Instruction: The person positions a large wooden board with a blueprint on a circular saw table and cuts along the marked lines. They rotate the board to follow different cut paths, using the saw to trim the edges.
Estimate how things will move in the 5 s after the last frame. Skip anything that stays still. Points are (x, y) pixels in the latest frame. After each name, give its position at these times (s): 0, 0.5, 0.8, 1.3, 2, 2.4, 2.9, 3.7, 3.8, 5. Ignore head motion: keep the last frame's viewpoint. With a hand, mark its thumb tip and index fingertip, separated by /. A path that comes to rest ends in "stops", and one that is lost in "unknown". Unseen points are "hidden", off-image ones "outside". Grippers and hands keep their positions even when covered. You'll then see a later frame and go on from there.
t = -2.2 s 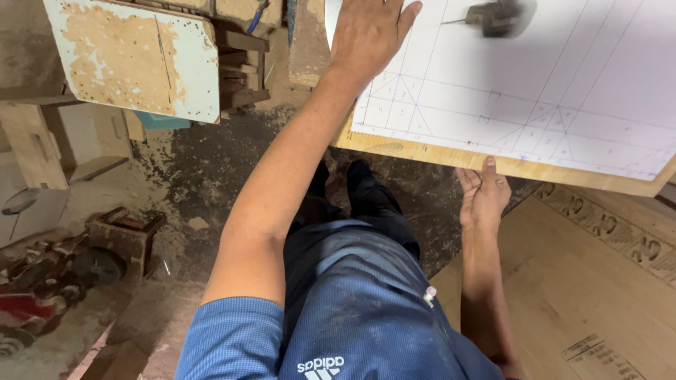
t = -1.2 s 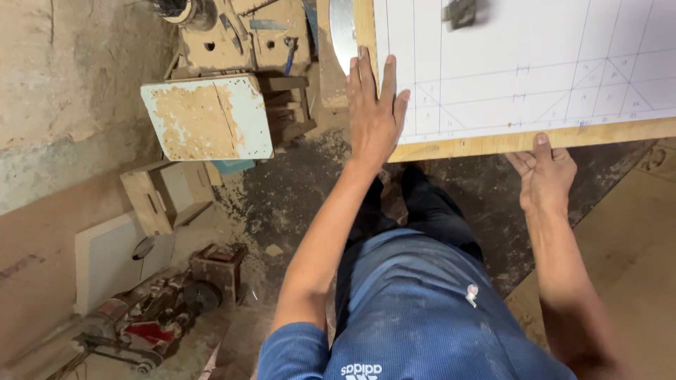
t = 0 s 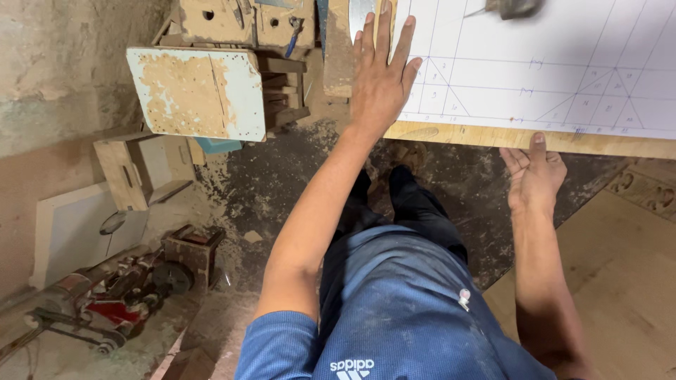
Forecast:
large wooden board with blueprint: (533, 72) (532, 61) (528, 60) (518, 68) (529, 69) (529, 69) (530, 66) (513, 63) (517, 57) (536, 55)
left hand: (419, 61)/(410, 21) (419, 56)/(410, 14) (419, 54)/(410, 11) (411, 60)/(406, 22) (417, 49)/(412, 8) (417, 46)/(412, 5) (419, 43)/(413, 2) (417, 38)/outside (417, 40)/outside (421, 27)/outside
right hand: (541, 134)/(530, 138) (545, 126)/(536, 129) (543, 126)/(532, 128) (540, 124)/(529, 123) (543, 122)/(532, 120) (543, 120)/(531, 121) (546, 117)/(535, 119) (548, 110)/(537, 107) (549, 108)/(541, 102) (549, 103)/(539, 103)

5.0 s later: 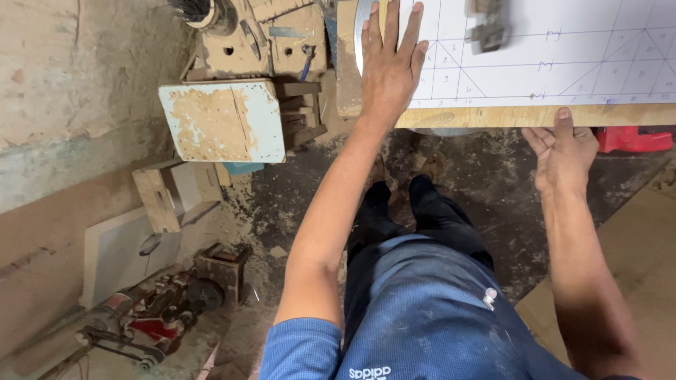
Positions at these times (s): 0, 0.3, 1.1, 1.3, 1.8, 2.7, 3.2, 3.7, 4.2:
large wooden board with blueprint: (547, 61) (552, 60) (542, 69) (541, 68) (547, 65) (543, 59) (529, 72) (536, 61) (542, 52)
left hand: (427, 44)/(420, 5) (430, 39)/(422, 2) (431, 37)/(422, 3) (431, 37)/(422, 7) (434, 33)/(424, 4) (434, 24)/(424, 1) (432, 25)/outside (434, 22)/outside (437, 19)/outside
right hand: (567, 107)/(556, 107) (569, 106)/(558, 107) (576, 102)/(562, 105) (578, 101)/(565, 106) (579, 100)/(568, 103) (583, 91)/(571, 92) (583, 92)/(572, 88) (584, 90)/(572, 91) (587, 88)/(579, 93)

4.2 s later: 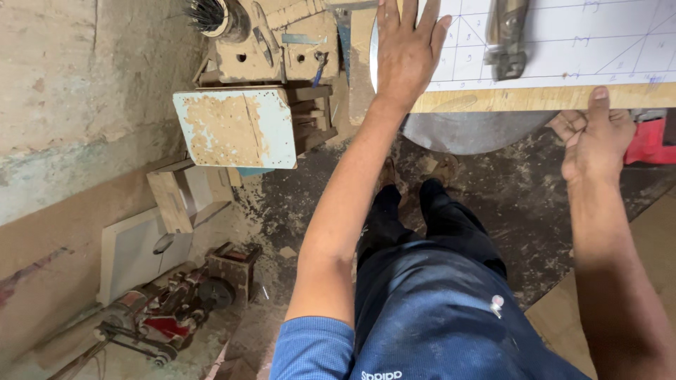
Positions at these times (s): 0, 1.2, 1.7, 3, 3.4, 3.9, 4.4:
large wooden board with blueprint: (555, 53) (577, 40) (570, 38) (600, 58) (577, 100) (575, 119) (569, 137)
white paper-covered wooden strip: hidden hidden hidden (442, 67) (457, 118) (403, 99) (273, 154)
left hand: (447, 20)/outside (451, 11)/outside (450, 9)/outside (432, 74)/(387, 34) (431, 163)/(390, 137) (362, 176)/(360, 165) (270, 171)/(243, 170)
right hand: (601, 90)/(592, 94) (611, 76)/(597, 92) (625, 85)/(600, 98) outside outside/(666, 143) outside outside

